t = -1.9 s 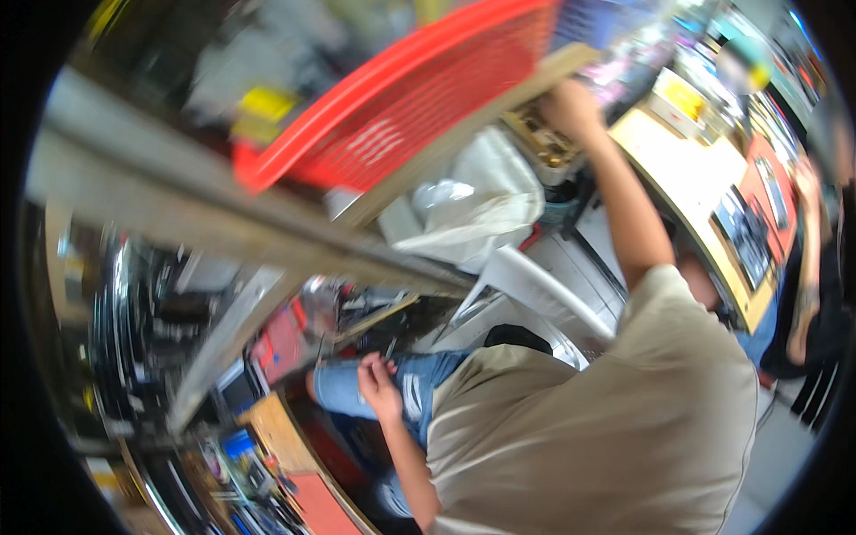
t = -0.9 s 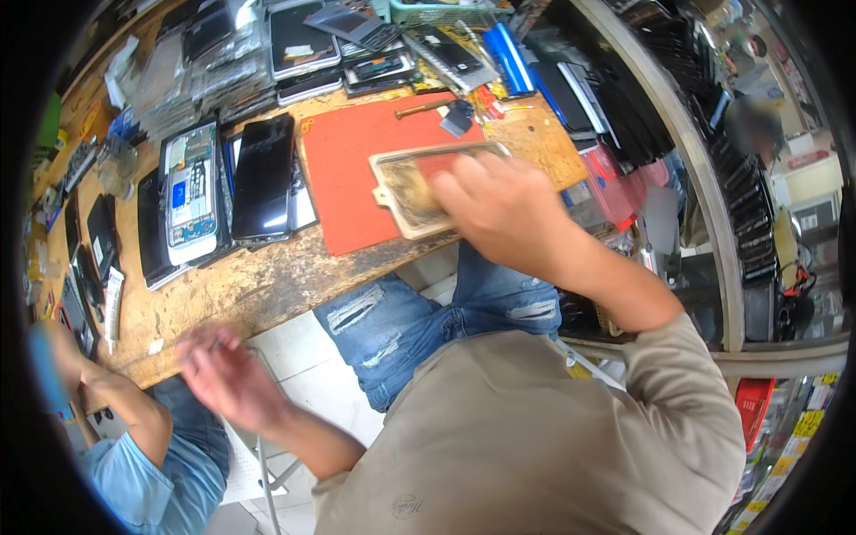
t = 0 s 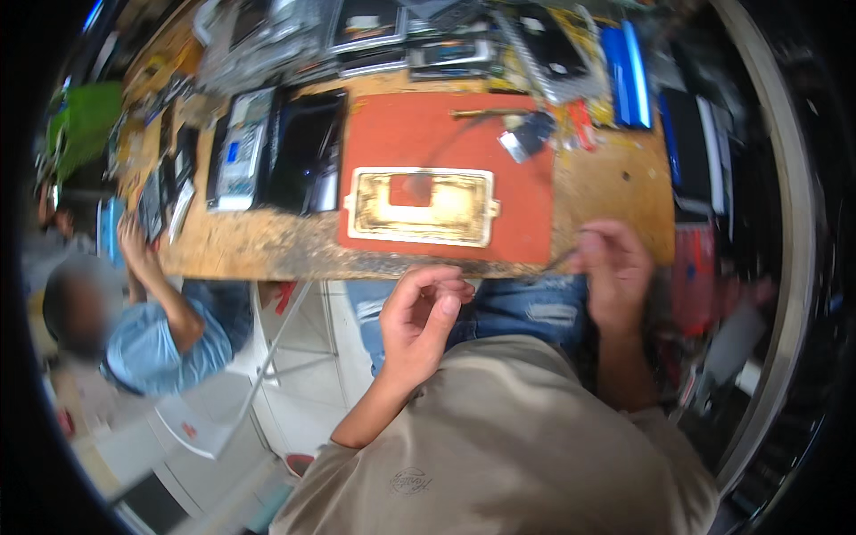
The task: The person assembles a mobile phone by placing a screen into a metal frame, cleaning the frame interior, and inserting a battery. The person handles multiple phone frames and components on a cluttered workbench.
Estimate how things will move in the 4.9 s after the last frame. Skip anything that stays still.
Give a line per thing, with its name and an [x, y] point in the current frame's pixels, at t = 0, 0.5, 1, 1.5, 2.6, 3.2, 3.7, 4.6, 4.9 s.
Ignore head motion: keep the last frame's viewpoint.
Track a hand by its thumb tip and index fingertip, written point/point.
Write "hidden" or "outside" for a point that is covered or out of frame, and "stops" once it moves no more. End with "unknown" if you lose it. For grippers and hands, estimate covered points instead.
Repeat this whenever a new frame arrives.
gold metal phone mold: [421, 206] [421, 206] [421, 206] [421, 206] [428, 207] [422, 215] [443, 201] stops
thin black phone bezel: [515, 277] [425, 213] [429, 213] [435, 208] hidden [430, 214] [445, 203] stops
left hand: [453, 294]/[454, 280] [341, 242]/[339, 229] [348, 256]/[353, 240] [441, 236]/[433, 168] [448, 251]/[413, 166] [426, 274]/[385, 206] [440, 273]/[416, 225] [414, 200]/[409, 161] [420, 192]/[417, 152]
right hand: [577, 238]/[572, 233] [495, 174]/[496, 173] [497, 182]/[501, 184] [485, 175]/[497, 172] [589, 175]/[586, 154] [607, 247]/[600, 206] [605, 280]/[602, 262] [495, 208]/[493, 191] [463, 198]/[462, 176]

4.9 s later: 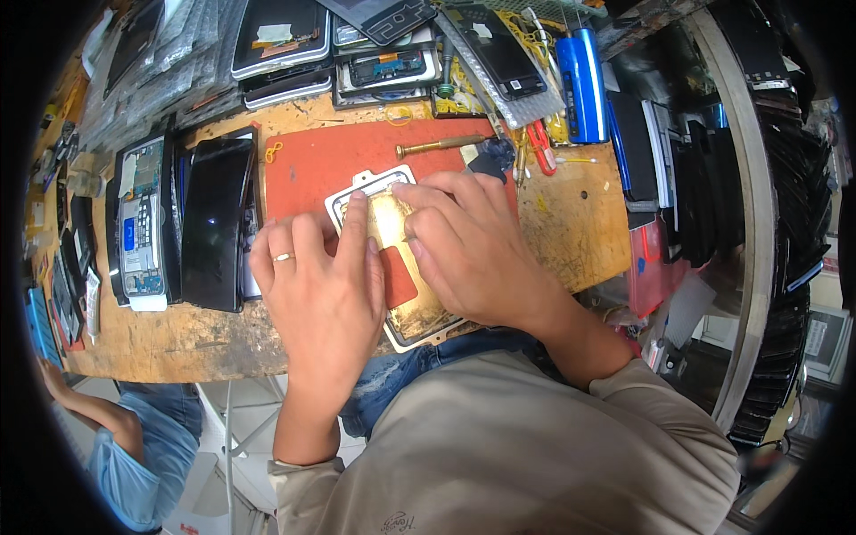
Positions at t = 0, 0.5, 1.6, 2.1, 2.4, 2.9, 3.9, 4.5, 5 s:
thin black phone bezel: [397, 258] [397, 260] [398, 277] stops
left hand: [365, 250]/[355, 202] [376, 240]/[365, 199] [374, 305]/[359, 261] unknown
right hand: [418, 249]/[416, 226] [422, 247]/[423, 228] [359, 202]/[355, 188] [358, 203]/[354, 192] [355, 215]/[358, 203] [363, 221]/[352, 206] [409, 318]/[393, 303] [438, 343]/[420, 336] [453, 374]/[440, 375]

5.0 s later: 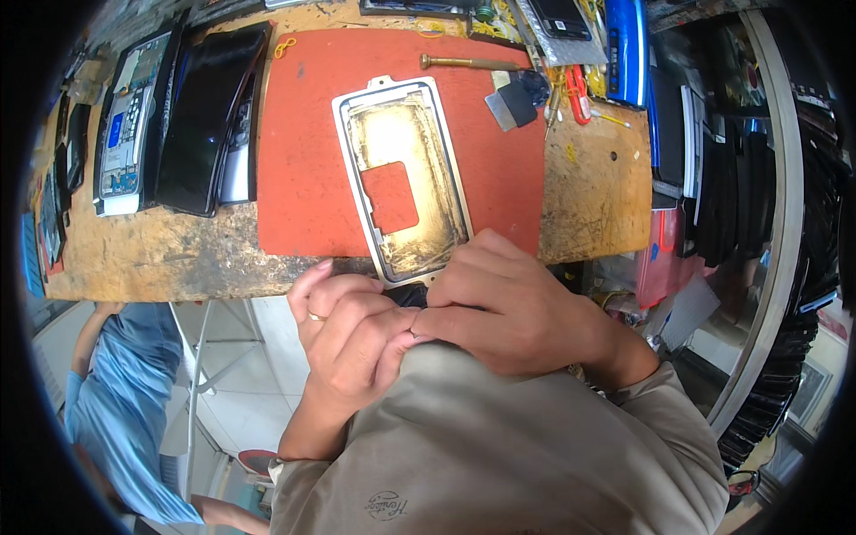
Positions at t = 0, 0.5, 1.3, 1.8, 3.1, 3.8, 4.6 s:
gold metal phone mold: [403, 182] [403, 182] [432, 204] [431, 208] [431, 208] [431, 179] [394, 202]
thin black phone bezel: [403, 182] [403, 182] [432, 204] [431, 208] [431, 208] [431, 179] [394, 202]
left hand: [433, 335]/[407, 312] [462, 329]/[471, 300] [335, 266]/[303, 202] [363, 281]/[358, 249] [364, 281]/[343, 246] [441, 302]/[383, 235] [383, 303]/[361, 263]
right hand: [444, 325]/[429, 323] [490, 256]/[488, 242] [417, 217]/[409, 204] [366, 201]/[361, 182] [421, 252]/[399, 245] [513, 191]/[512, 174] [371, 124]/[366, 111]

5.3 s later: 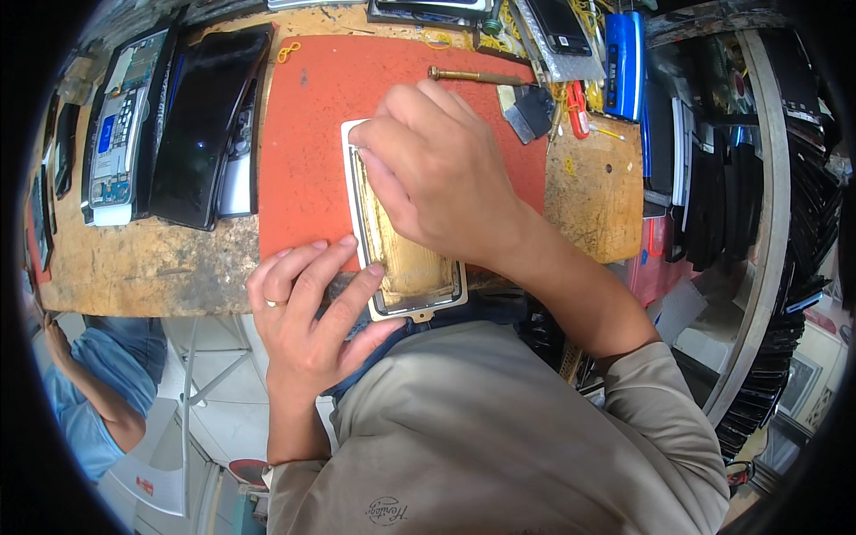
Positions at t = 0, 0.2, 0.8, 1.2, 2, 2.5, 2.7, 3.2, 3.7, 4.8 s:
gold metal phone mold: [404, 218] [404, 218] [404, 218] [404, 218] [405, 215] [443, 209] [430, 209] stops
thin black phone bezel: [404, 218] [404, 218] [404, 218] [404, 218] [408, 215] [448, 210] [431, 210] stops
small razor blade: hidden hidden hidden hidden hidden [505, 201] [474, 215] hidden hidden hidden
left hand: [401, 323]/[370, 273] [401, 322]/[346, 256] [395, 314]/[360, 231] [392, 315]/[361, 237] [361, 278]/[356, 235] [398, 299]/[398, 185] [291, 276]/[218, 194] [380, 307]/[354, 260] [385, 304]/[349, 284] [376, 300]/[340, 245]
right hand: [376, 166]/[381, 157] [383, 198]/[371, 180] [408, 314]/[410, 303] [438, 311]/[421, 299] [457, 226]/[457, 211] [504, 210]/[509, 191] [477, 225]/[477, 206] [364, 225]/[356, 207] [361, 248]/[355, 225] [412, 295]/[401, 286]

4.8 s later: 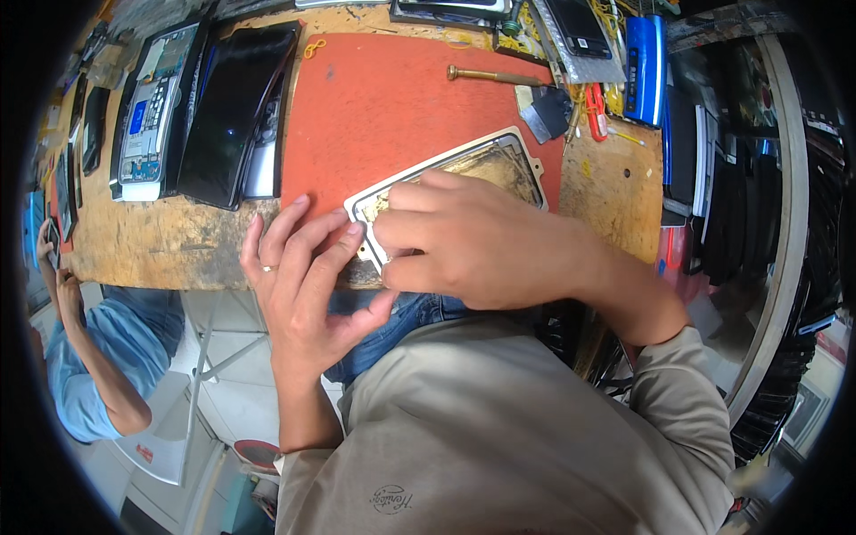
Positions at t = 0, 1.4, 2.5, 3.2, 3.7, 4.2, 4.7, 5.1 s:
thin black phone bezel: [445, 201] hidden [470, 178] outside [416, 6] [427, 15] outside outside
left hand: [389, 288]/[357, 232] [238, 299]/[262, 270] [424, 141]/[422, 134] outside outside outside outside outside
right hand: [421, 284]/[412, 275] [413, 401]/[397, 372] [572, 223]/[576, 205] outside [510, 41]/[493, 38] [502, 62]/[493, 78] [564, 29]/[475, 80] [596, 22]/[546, 45]

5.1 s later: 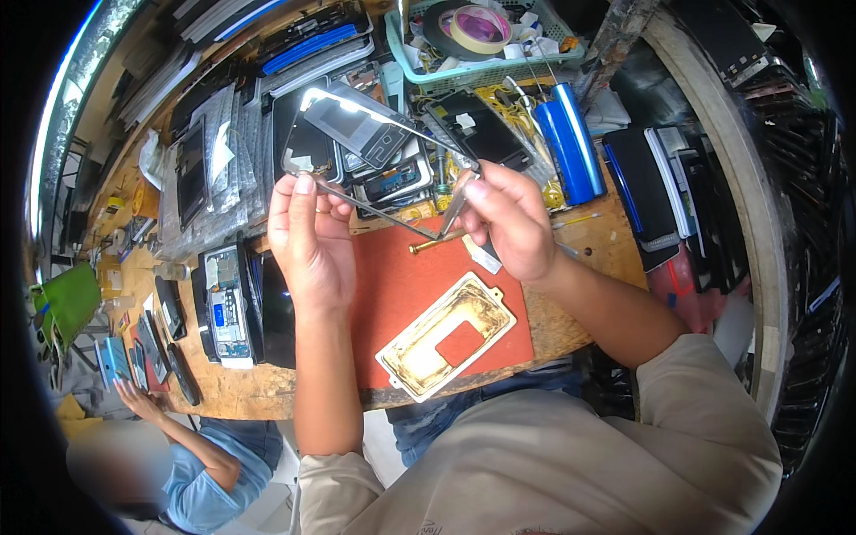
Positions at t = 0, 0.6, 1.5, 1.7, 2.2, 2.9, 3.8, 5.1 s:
thin black phone bezel: [381, 163] [383, 128] [380, 125] [387, 120] [378, 119] [404, 118] [430, 105] [415, 235]
left hand: [299, 182]/[303, 180] [416, 211]/[413, 190] [401, 208]/[398, 177] [382, 197]/[380, 167] [410, 218]/[393, 166] [422, 220]/[380, 168] [364, 201]/[372, 163] [330, 238]/[332, 224]
right hand: [477, 176]/[456, 210] [461, 175]/[467, 209] [463, 169]/[466, 201] [457, 180]/[464, 209] [453, 191]/[456, 212] [434, 225]/[448, 230] [444, 213]/[448, 231] [467, 155]/[459, 163]

